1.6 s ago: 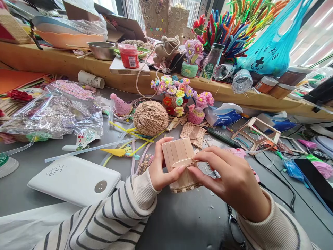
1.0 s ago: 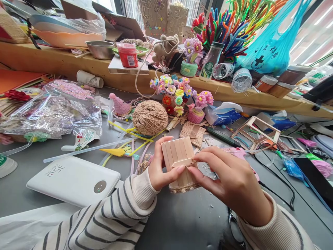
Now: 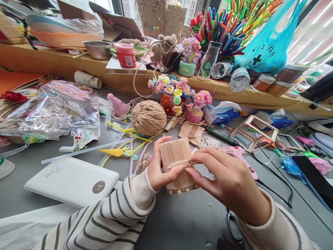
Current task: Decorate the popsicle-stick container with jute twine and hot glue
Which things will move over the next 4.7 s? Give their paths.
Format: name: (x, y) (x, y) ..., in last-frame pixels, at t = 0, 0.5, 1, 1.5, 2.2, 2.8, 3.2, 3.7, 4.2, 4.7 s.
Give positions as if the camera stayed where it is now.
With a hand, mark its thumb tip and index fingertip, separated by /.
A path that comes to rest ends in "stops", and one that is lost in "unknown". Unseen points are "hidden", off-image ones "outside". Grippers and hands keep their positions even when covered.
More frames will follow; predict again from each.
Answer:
popsicle-stick container: (178, 165) (178, 165) (178, 165) (178, 164) (178, 165) (178, 165) (180, 162) (183, 157) (180, 148) (177, 154)
short piece of jute twine: (189, 165) (189, 165) (190, 164) (190, 163) (191, 163) (191, 163) (193, 157) (197, 154) (192, 150) (186, 155)
left hand: (184, 166)/(170, 140) (183, 165)/(171, 140) (183, 165)/(171, 140) (183, 165)/(169, 140) (183, 165)/(170, 140) (184, 164)/(171, 140) (181, 158)/(174, 140) (167, 145)/(172, 137) (171, 146)/(173, 140) (179, 152)/(174, 141)
right hand: (193, 166)/(191, 164) (194, 165)/(192, 164) (195, 165)/(194, 164) (196, 164)/(193, 164) (195, 164)/(193, 161) (195, 165)/(192, 162) (190, 198)/(192, 139) (191, 183)/(193, 130) (179, 170)/(192, 128) (177, 176)/(184, 134)

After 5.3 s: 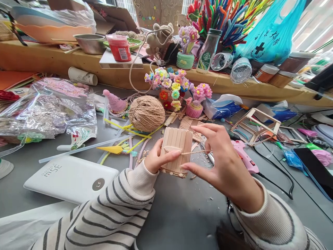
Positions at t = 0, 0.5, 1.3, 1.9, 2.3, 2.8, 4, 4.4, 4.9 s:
popsicle-stick container: (176, 152) (177, 154) (180, 158) (182, 161) (182, 163) (180, 161) (161, 139) stops
short piece of jute twine: (191, 153) (190, 157) (190, 159) (191, 165) (190, 165) (189, 163) (180, 140) stops
left hand: (181, 152)/(175, 140) (182, 154)/(174, 141) (188, 161)/(177, 142) (188, 164)/(180, 145) (189, 166)/(181, 147) (189, 163)/(182, 144) (172, 142)/(153, 128) (169, 140)/(152, 129) (170, 140)/(156, 128)
right hand: (184, 162)/(193, 128) (197, 157)/(196, 160) (195, 153)/(195, 156) (197, 163)/(196, 163) (195, 161)/(195, 162) (195, 159)/(194, 160) (222, 141)/(226, 144) (249, 137)/(253, 145) (236, 154)/(241, 156)

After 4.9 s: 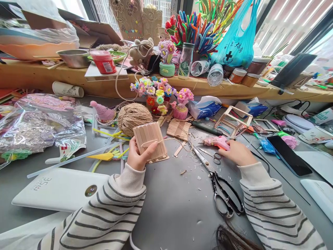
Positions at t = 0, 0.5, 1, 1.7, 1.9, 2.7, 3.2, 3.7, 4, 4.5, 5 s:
popsicle-stick container: (150, 142) (155, 145) (160, 148) stops
pink hot glue gun: (220, 143) (221, 120) (196, 129) stops
left hand: (157, 142)/(145, 133) (160, 145)/(150, 135) (161, 146)/(154, 136) stops
right hand: (220, 149)/(224, 149) (215, 128)/(223, 133) (193, 136)/(203, 137) (196, 136)/(206, 140) (197, 136)/(207, 143) (198, 136)/(208, 144) stops

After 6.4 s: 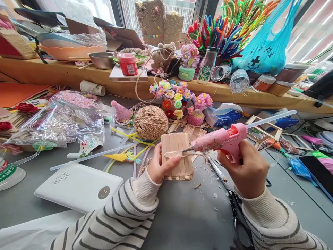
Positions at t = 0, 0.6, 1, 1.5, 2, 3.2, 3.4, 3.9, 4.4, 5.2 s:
popsicle-stick container: (177, 156) (168, 148) (161, 145) (158, 144) (172, 154) (185, 168) (186, 168) (186, 171) (187, 172) (188, 174)
short piece of jute twine: hidden (177, 146) (170, 142) (166, 140) (181, 153) (198, 163) (198, 163) stops
pink hot glue gun: (225, 140) (244, 127) (237, 145) (226, 157) (235, 168) stops
left hand: (180, 154)/(169, 142) (167, 148)/(164, 136) (158, 145)/(159, 131) (152, 142)/(155, 130) (168, 154)/(167, 138) (186, 162)/(184, 150) (188, 164)/(184, 151) (189, 167)/(185, 152) (190, 169)/(184, 154) (191, 171)/(185, 155)
right hand: (224, 147)/(233, 158) (238, 135)/(244, 143) (234, 150)/(247, 156) (227, 162)/(237, 165) (205, 170)/(201, 136) (204, 159)/(205, 159) (203, 158)/(204, 159) (202, 156)/(204, 158) (201, 157)/(203, 157) (200, 158)/(202, 161)

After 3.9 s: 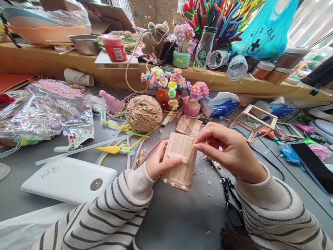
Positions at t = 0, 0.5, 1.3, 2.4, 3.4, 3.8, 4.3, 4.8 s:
popsicle-stick container: (180, 161) (180, 162) (181, 164) (178, 167) (171, 168) stops
short piece of jute twine: (190, 153) (190, 154) (191, 155) (189, 166) (181, 172) stops
left hand: (182, 157)/(179, 142) (182, 159)/(178, 145) (184, 161)/(179, 146) (181, 179)/(183, 154) (169, 180)/(170, 156) (170, 177)/(171, 154) (169, 178)/(173, 156) (170, 178)/(173, 157)
right hand: (195, 145)/(197, 147) (193, 146)/(195, 147) (192, 148)/(195, 151) (195, 160)/(193, 160) (190, 170)/(186, 169) stops

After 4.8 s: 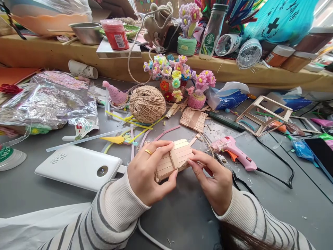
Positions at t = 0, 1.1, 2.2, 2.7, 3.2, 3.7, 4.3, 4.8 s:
popsicle-stick container: (173, 159) (171, 161) (168, 163) stops
short piece of jute twine: (183, 164) (181, 166) (180, 168) (177, 167) (175, 164) (174, 162) (176, 157) (175, 148)
left hand: (172, 168)/(176, 148) (168, 169)/(171, 148) (166, 174)/(171, 151) stops
right hand: (193, 163)/(189, 159) (191, 166)/(187, 163) (186, 164)/(186, 163) (180, 158)/(182, 161) (175, 156)/(177, 157) (174, 156)/(177, 157) (174, 156)/(178, 152) (173, 155)/(175, 150)

